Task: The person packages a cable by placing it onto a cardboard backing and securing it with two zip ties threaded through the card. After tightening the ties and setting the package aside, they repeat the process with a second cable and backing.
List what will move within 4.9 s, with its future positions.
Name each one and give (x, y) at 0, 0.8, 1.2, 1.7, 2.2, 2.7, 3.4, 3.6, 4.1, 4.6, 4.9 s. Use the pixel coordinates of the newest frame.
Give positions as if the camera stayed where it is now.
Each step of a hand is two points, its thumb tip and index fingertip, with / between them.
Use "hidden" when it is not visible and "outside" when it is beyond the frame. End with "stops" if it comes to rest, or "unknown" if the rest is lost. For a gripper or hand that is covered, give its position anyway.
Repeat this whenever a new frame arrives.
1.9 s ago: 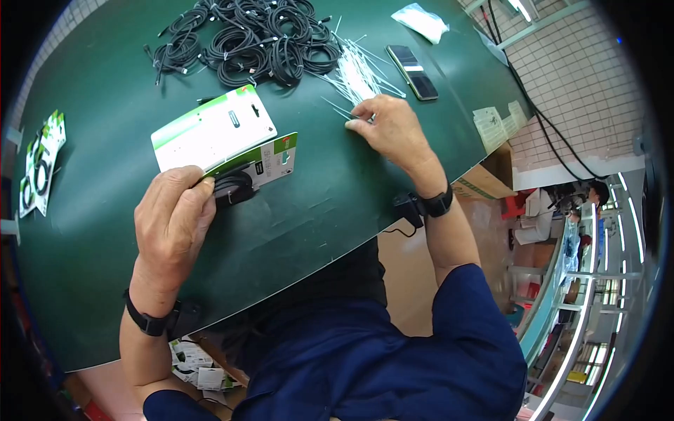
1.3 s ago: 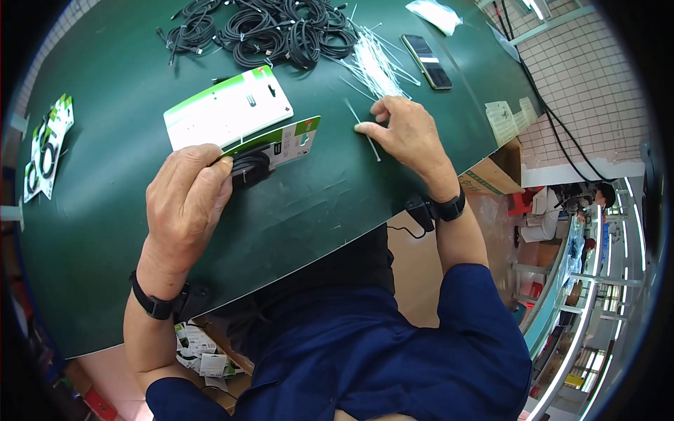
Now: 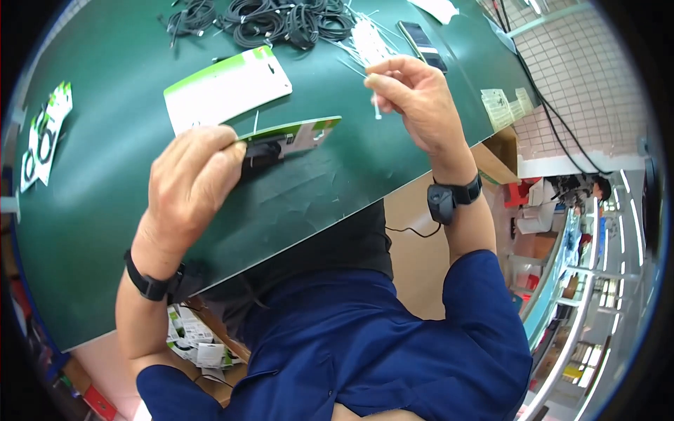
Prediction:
white zip tie: (374, 95) (280, 63) (247, 54) (251, 68) (249, 81) (246, 83) (244, 111) (244, 114) (247, 120) (255, 142) (264, 144)
right hand: (373, 80)/(368, 75) (281, 78)/(272, 76) (250, 66)/(247, 78) (259, 70)/(253, 80) (245, 62)/(246, 73) (241, 72)/(245, 82) (237, 93)/(243, 103) (236, 102)/(242, 106) (235, 99)/(237, 106) (238, 102)/(233, 105) (243, 101)/(249, 105)

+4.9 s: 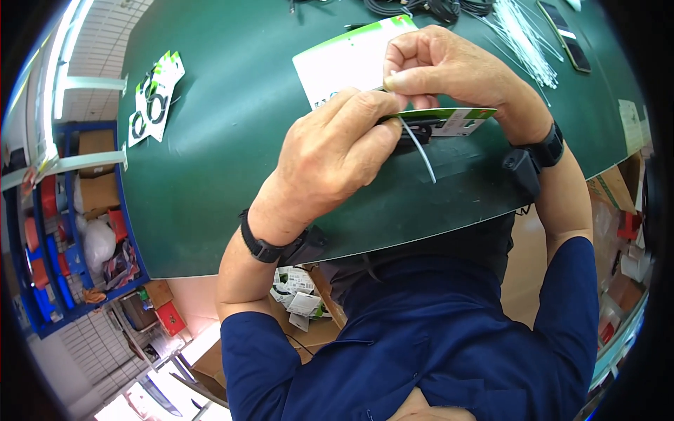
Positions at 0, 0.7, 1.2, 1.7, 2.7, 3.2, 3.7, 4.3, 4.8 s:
green and white backing card: (427, 124) (403, 130) (392, 143) (396, 144) (401, 146) (401, 148) (396, 153) (391, 143) (379, 143)
coiled black cable: (409, 137) (387, 138) (386, 138) (393, 141) (399, 145) (398, 148) (393, 149) (387, 141) (378, 142)
white zip tie: (411, 133) (380, 95) (377, 85) (368, 102) (373, 103) (371, 103) (397, 133) (390, 111) (384, 113)
left hand: (382, 130)/(383, 126) (366, 121)/(361, 107) (364, 120)/(362, 107) (366, 126)/(371, 109) (373, 129)/(370, 121) (375, 132)/(373, 120) (379, 133)/(379, 108) (368, 122)/(373, 108) (357, 124)/(368, 106)
right hand: (387, 83)/(393, 86) (414, 64)/(401, 47) (381, 98)/(377, 87) (359, 91)/(386, 86) (361, 81)/(378, 76) (357, 80)/(364, 72) (399, 141)/(379, 125) (404, 133)/(391, 122) (394, 129)/(403, 125)

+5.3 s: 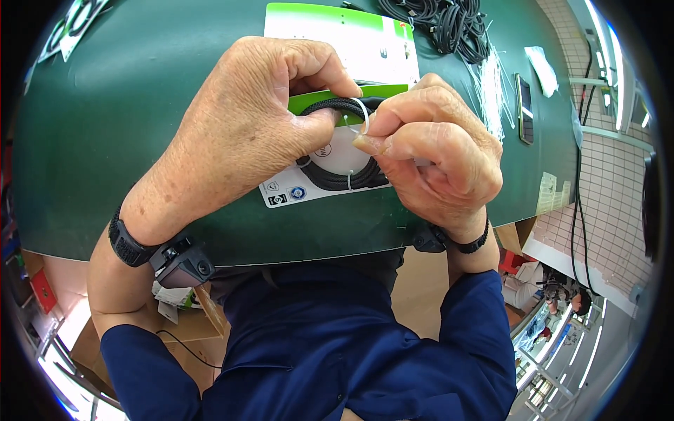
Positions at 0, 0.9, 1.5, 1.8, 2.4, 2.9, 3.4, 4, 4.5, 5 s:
green and white backing card: (340, 146) (339, 146) (340, 147) (338, 149) (339, 150) (339, 160) (375, 146) (377, 141) (380, 159) (376, 167)
coiled black cable: (340, 144) (339, 143) (340, 144) (339, 146) (340, 147) (340, 155) (350, 150) (346, 148) (349, 162) (344, 165)
white zip tie: (365, 116) (366, 113) (374, 105) (373, 107) (367, 108) (349, 126) (345, 123) (322, 114) (344, 122) (352, 107)
left hand: (322, 112)/(347, 99) (316, 111)/(340, 102) (315, 111)/(340, 102) (312, 110)/(336, 102) (313, 112)/(336, 104) (319, 126)/(346, 111) (318, 120)/(350, 102) (324, 113)/(336, 94) (322, 135)/(366, 110) (334, 164)/(369, 130)
right hand: (364, 141)/(385, 143) (364, 127)/(384, 133) (373, 118)/(384, 120) (369, 122)/(383, 119) (365, 126)/(382, 126) (362, 149)/(362, 154) (469, 63)/(479, 50) (365, 146)/(354, 106) (363, 111)/(386, 101) (369, 92)/(387, 92)

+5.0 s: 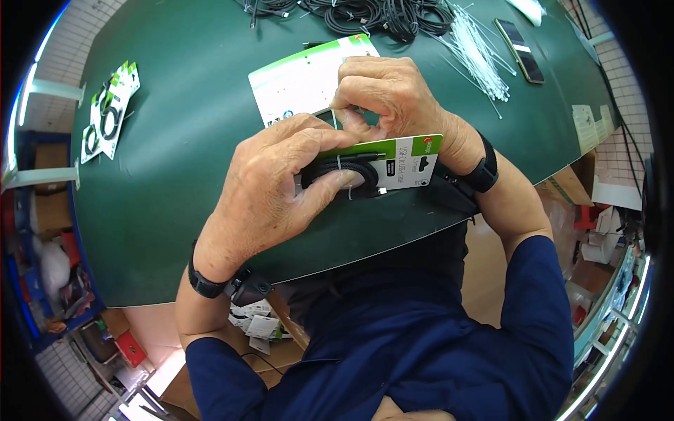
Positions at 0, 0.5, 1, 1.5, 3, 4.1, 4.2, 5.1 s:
green and white backing card: (365, 168) (375, 176) (365, 190) (294, 50) (330, 97) (324, 57) (334, 74) (329, 99)
coiled black cable: (339, 176) (344, 185) (330, 196) (287, 76) (335, 120) (316, 76) (323, 88) (331, 102)
white zip tie: (336, 128) (336, 138) (322, 152) (237, 65) hidden hidden (312, 61) hidden
left hand: (334, 178)/(345, 143) (344, 187)/(343, 165) (337, 200)/(339, 180) (253, 62)/(241, 51) (329, 98)/(325, 76) (295, 95)/(284, 76) (288, 96)/(265, 69) (306, 94)/(294, 72)
right hand: (346, 111)/(354, 105) (352, 117)/(356, 114) (339, 135)/(340, 132) (369, 47)/(339, 38) (334, 92)/(319, 72) (381, 22)/outside (417, 0)/outside (344, 106)/(338, 76)

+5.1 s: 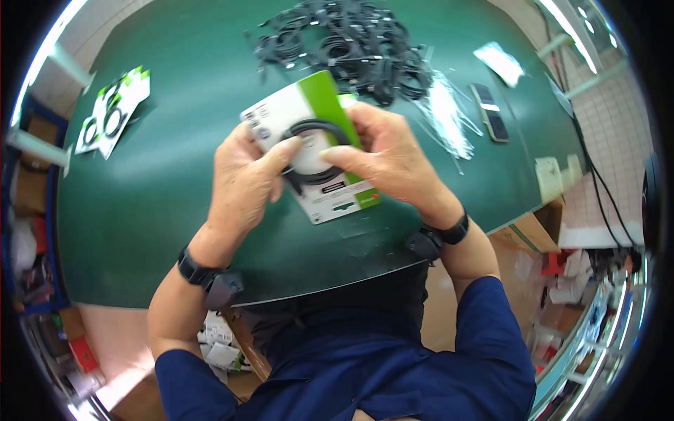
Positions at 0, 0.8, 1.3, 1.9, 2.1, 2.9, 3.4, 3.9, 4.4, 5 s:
green and white backing card: (313, 149) (299, 134) (283, 108) (275, 122) (281, 129) (275, 126) (277, 126) (276, 137) (341, 217) (303, 175)
coiled black cable: (314, 153) (298, 142) (282, 121) hidden hidden hidden hidden hidden hidden (303, 175)
white zip tie: hidden (329, 134) (319, 109) (216, 102) (213, 107) (211, 103) (212, 102) (223, 121) (241, 152) hidden
white zip tie: hidden (422, 129) (429, 140) (352, 95) (358, 104) (361, 178) (366, 172) (339, 175) (361, 167) (292, 89)
left hand: (296, 143)/(288, 122) (270, 129)/(270, 113) (245, 122)/(257, 98) (280, 148)/(270, 114) (289, 152)/(278, 128) (288, 150)/(279, 146) (288, 149)/(280, 147) (291, 164)/(291, 154) (331, 212)/(336, 199) (269, 127)/(285, 113)
right hand: (324, 157)/(322, 131) (432, 136)/(441, 136) (421, 132)/(429, 128) (355, 89)/(344, 80) (351, 114)/(347, 96) (333, 183)/(338, 166) (337, 175)/(339, 159) (327, 169)/(319, 161) (349, 199)/(339, 176) (311, 164)/(298, 161)

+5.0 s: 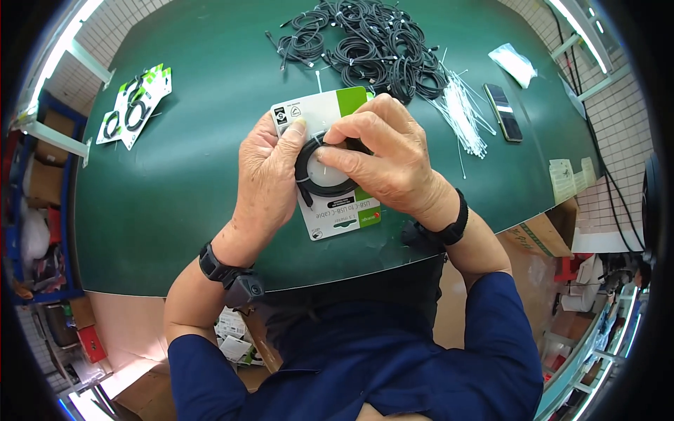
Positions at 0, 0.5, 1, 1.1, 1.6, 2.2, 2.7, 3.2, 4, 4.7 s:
green and white backing card: (329, 166) (327, 155) (322, 150) (323, 152) (317, 150) (322, 154) (338, 172) (337, 169) (339, 168) (347, 167)
coiled black cable: (329, 166) (333, 160) (328, 152) (330, 152) (325, 149) (328, 153) (344, 170) (341, 167) (341, 168) (347, 172)
white zip tie: (319, 84) (336, 137) (332, 162) (332, 163) (329, 165) (337, 180) (355, 121) (345, 138) (342, 136) hidden
left hand: (297, 119)/(312, 107) (321, 141)/(319, 113) (309, 127)/(308, 105) (308, 126)/(308, 105) (305, 123)/(304, 106) (310, 132)/(308, 112) (332, 147)/(329, 125) (328, 145)/(326, 122) (329, 147)/(326, 124) (347, 153)/(341, 132)
right hand: (336, 156)/(325, 151) (336, 146)/(347, 139) (331, 180)/(342, 173) (330, 187)/(342, 179) (325, 194)/(337, 185) (331, 175)/(334, 167) (355, 123)/(357, 111) (353, 161)/(348, 155) (356, 155)/(349, 146) (361, 147)/(355, 140)

